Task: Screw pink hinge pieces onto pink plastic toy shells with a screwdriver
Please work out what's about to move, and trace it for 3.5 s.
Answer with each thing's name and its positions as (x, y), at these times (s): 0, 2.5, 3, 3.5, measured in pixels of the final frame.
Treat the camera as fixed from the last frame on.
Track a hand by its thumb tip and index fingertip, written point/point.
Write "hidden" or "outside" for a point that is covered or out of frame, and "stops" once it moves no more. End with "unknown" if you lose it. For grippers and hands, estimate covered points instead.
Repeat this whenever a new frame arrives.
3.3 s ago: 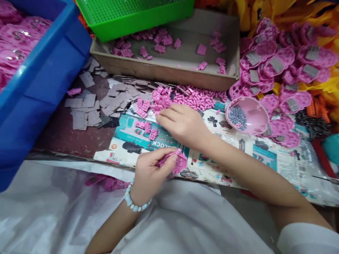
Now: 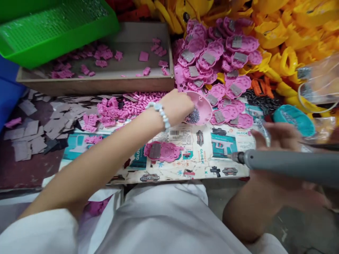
pink toy shell with grey plate: (162, 151) (164, 152) (165, 154) (166, 163)
grey electric screwdriver: (286, 164) (209, 148) (213, 133) (217, 120)
left hand: (183, 112)/(185, 118) (154, 159)/(157, 154) (155, 161)/(157, 160) (161, 170)/(160, 162)
right hand: (312, 185)/(326, 120) (149, 147)/(174, 136) unknown

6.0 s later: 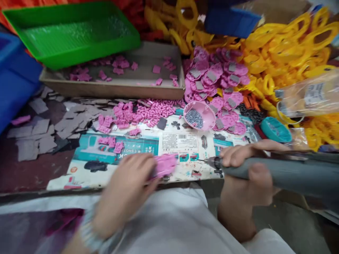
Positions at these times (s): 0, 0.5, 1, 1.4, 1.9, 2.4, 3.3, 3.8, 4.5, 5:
pink toy shell with grey plate: (226, 121) (225, 120) (176, 151) (135, 157) (179, 185) (185, 189) (193, 195) (167, 165) (152, 172) (147, 168)
grey electric screwdriver: (281, 171) (253, 162) stops
small pink hinge piece: (135, 132) (135, 132) (135, 132) (135, 132) (135, 132) (135, 132) (135, 132) (135, 132) (135, 132) (172, 142)
right hand: (252, 160)/(263, 145) (233, 129)/(228, 116) unknown

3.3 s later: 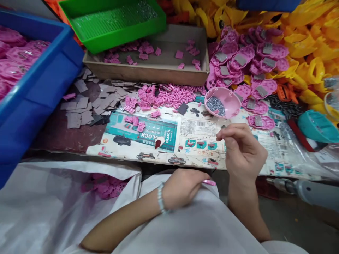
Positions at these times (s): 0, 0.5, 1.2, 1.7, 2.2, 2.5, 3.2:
pink toy shell with grey plate: (208, 183) (183, 146) (168, 147) (164, 144) (179, 140) (180, 142) (184, 142)
small pink hinge piece: (155, 114) (155, 114) (155, 114) (190, 127) (195, 126) (182, 128) (185, 143)
left hand: (202, 180)/(209, 179) (181, 137)/(189, 138) (169, 141)/(174, 144) (163, 132)/(169, 136) (177, 127)/(180, 124) (179, 132)/(184, 123) (182, 143)/(188, 138)
right hand: (224, 136)/(220, 135) (187, 134)/(184, 133) (165, 115)/(162, 114) (191, 123)/(189, 124) (196, 128)/(193, 124) (188, 132)/(182, 128) (191, 142)/(188, 139)

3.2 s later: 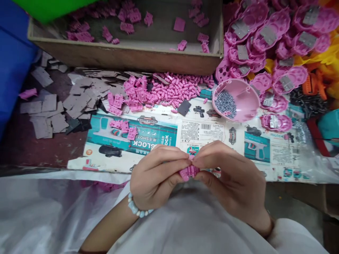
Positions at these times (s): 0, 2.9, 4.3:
pink toy shell with grey plate: (189, 173) (208, 155) (212, 162)
left hand: (187, 176)/(195, 166) (205, 159)/(207, 143) (231, 99)/(227, 107)

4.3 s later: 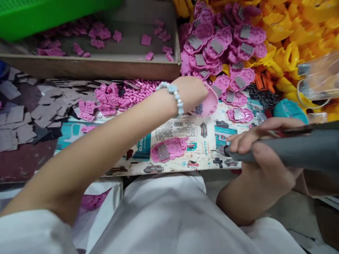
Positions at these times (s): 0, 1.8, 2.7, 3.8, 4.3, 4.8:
pink toy shell with grey plate: (168, 150) (168, 147) (154, 155) hidden hidden hidden
pink toy shell with grey plate: (242, 79) (242, 79) (242, 79) hidden (100, 137) (130, 153)
grey electric screwdriver: (294, 150) (257, 155) hidden hidden (254, 156) (254, 156)
left hand: (191, 97)/(192, 105) (169, 161)/(171, 150) (144, 168)/(143, 162) (155, 166)/(161, 168) (112, 131)/(130, 130) (134, 141)/(140, 136)
right hand: (255, 145)/(275, 128) (211, 144)/(223, 136) unknown

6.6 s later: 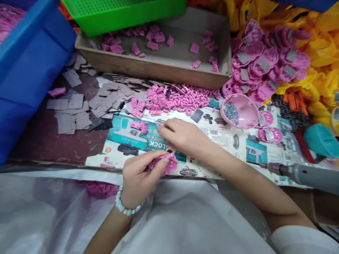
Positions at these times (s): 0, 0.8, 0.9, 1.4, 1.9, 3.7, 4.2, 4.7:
pink toy shell with grey plate: (164, 164) (187, 157) (188, 157) (195, 155) (200, 156) (218, 166) (207, 149) (207, 149)
grey electric screwdriver: (315, 177) (315, 177) (315, 177) (315, 177) (315, 177) (315, 177) outside outside
small pink hinge piece: (173, 135) (206, 135) (206, 135) (198, 139) (203, 148) hidden hidden hidden
left hand: (166, 157)/(170, 155) (192, 143)/(192, 145) (192, 143)/(192, 144) (194, 142)/(195, 134) (200, 151)/(205, 146) (230, 163)/(238, 167) (200, 105)/(199, 110) (232, 112)/(231, 118)

